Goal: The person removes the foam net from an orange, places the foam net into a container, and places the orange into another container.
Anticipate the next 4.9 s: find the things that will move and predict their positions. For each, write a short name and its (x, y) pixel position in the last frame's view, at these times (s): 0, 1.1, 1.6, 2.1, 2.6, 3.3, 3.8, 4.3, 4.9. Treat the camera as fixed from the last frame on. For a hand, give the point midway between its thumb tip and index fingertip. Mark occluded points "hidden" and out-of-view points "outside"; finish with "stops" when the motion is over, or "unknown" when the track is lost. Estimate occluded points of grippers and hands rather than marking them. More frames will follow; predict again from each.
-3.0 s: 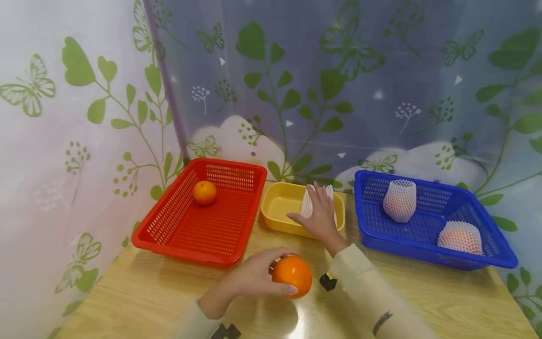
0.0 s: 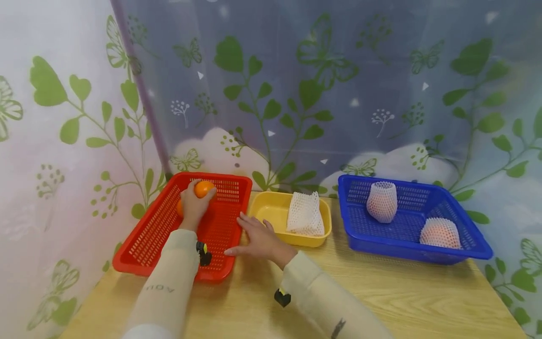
orange: (203, 191) (215, 209) (219, 209) (220, 207) (217, 211) stops
left hand: (211, 183) (226, 206) (230, 205) (230, 204) (230, 200) (231, 177) (262, 180) (307, 201) (349, 221)

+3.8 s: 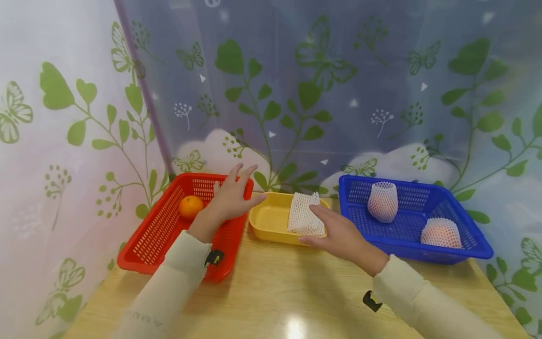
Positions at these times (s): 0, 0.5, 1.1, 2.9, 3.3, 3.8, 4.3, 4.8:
orange: (440, 236) (440, 236) (440, 236) hidden (429, 232) (422, 225) (411, 216) (385, 222)
white foam net: (441, 234) (441, 234) (441, 234) hidden (423, 229) (418, 224) (408, 216) (385, 223)
left hand: (262, 180) (306, 200) (349, 220) (352, 228) (352, 228) (350, 227) (349, 226) (345, 215)
right hand: (303, 219) (351, 206) (409, 218) unknown

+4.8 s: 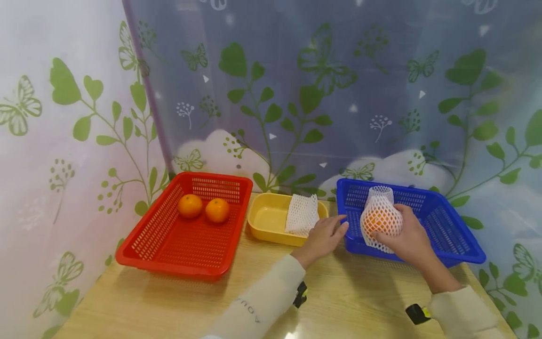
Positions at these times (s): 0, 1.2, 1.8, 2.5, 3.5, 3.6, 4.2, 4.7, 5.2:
orange: (381, 223) (314, 245) (304, 258) (299, 281) stops
white foam net: (381, 223) (314, 247) (304, 258) (300, 281) stops
left hand: (343, 217) (309, 231) (302, 248) (300, 271) (298, 268) (298, 266) (298, 266) (298, 263) (295, 261)
right hand: (377, 216) (326, 237) (305, 252) (298, 274) (302, 268) stops

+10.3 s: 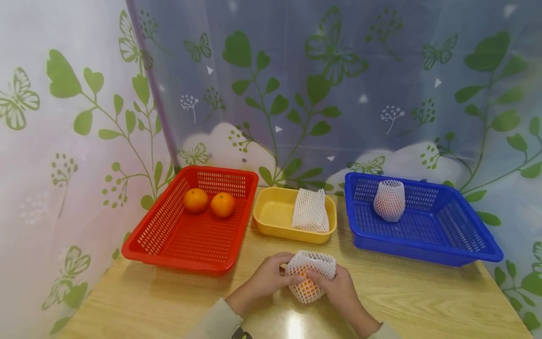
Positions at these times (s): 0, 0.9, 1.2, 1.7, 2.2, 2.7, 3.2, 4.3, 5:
white foam net: (310, 274) (308, 272) (309, 270) (310, 270) (309, 269) (309, 268) (309, 267) (310, 263) (310, 261)

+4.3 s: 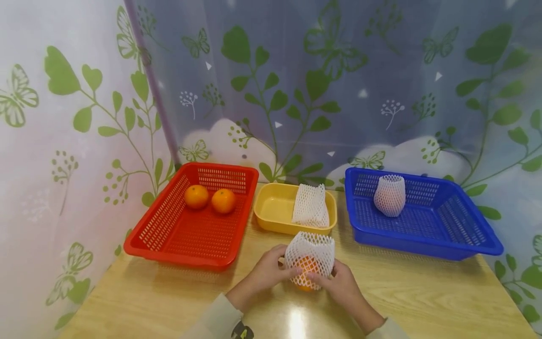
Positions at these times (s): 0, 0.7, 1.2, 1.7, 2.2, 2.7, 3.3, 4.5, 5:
white foam net: (310, 258) (310, 257) (310, 255) (310, 252) (311, 251) (313, 250) (314, 245) (322, 240) (318, 223)
left hand: (301, 257) (301, 258) (301, 257) (299, 255) (300, 255) (302, 257) (302, 254) (311, 260) (309, 261)
right hand: (308, 260) (310, 260) (310, 257) (310, 257) (310, 258) (315, 253) (316, 248) (322, 244) (319, 229)

